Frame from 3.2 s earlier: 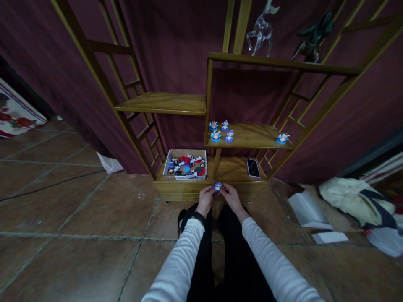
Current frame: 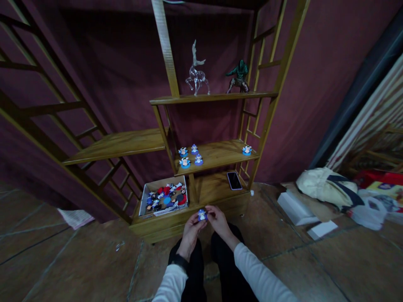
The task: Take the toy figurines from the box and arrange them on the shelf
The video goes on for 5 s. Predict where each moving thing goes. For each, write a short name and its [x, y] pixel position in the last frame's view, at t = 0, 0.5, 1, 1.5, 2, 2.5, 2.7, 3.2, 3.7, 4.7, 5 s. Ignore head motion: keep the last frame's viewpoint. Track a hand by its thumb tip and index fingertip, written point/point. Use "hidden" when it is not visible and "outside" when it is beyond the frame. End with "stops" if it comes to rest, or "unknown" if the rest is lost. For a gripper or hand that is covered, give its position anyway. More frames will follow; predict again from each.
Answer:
right hand: [209, 215]/[205, 207] [205, 213]/[202, 210] [204, 214]/[201, 213] [205, 216]/[200, 216] [205, 217]/[200, 213] [202, 218]/[201, 209] [202, 218]/[201, 210] [204, 216]/[200, 210] [204, 216]/[199, 211] [205, 216]/[200, 214] [207, 215]/[202, 214]

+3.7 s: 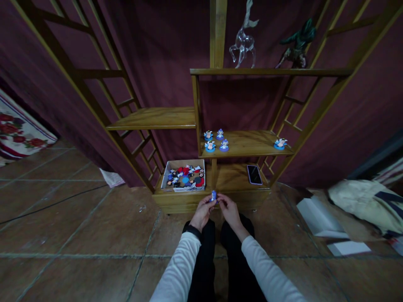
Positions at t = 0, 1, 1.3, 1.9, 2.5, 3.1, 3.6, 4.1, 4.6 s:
purple and white toy figurine: [213, 196] [216, 198] [219, 198] [221, 198] [220, 197] [221, 199] [222, 199] [243, 164] [265, 140]
left hand: [217, 201]/[216, 196] [220, 201]/[216, 198] [222, 204]/[218, 198] [225, 206]/[224, 199] [225, 204]/[220, 197] [225, 207]/[220, 199] [227, 207]/[224, 201] [248, 172]/[244, 164] [269, 147]/[265, 140]
right hand: [222, 202]/[218, 196] [223, 202]/[218, 199] [225, 202]/[220, 199] [227, 202]/[222, 200] [227, 201]/[222, 200] [228, 201]/[223, 200] [229, 201]/[224, 200] [243, 211]/[235, 205] [242, 217]/[234, 212]

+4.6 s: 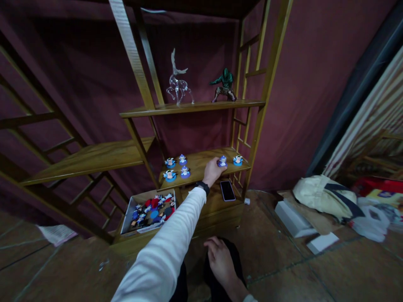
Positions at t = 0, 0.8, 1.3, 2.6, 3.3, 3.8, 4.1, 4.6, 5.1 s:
left hand: [227, 168]/[223, 161] [229, 169]/[227, 164] [228, 169]/[227, 164] [227, 167]/[226, 164] [228, 168]/[227, 164] [229, 168]/[227, 164] [228, 169]/[226, 163] [217, 192]/[219, 180] [168, 222]/[170, 218]
right hand: [212, 251]/[202, 248] [211, 248]/[202, 247] [211, 249]/[204, 248] [209, 250]/[202, 250] [209, 250]/[202, 250] [208, 250]/[201, 250] [208, 250]/[201, 250] [209, 251]/[201, 252] [203, 256]/[195, 257]

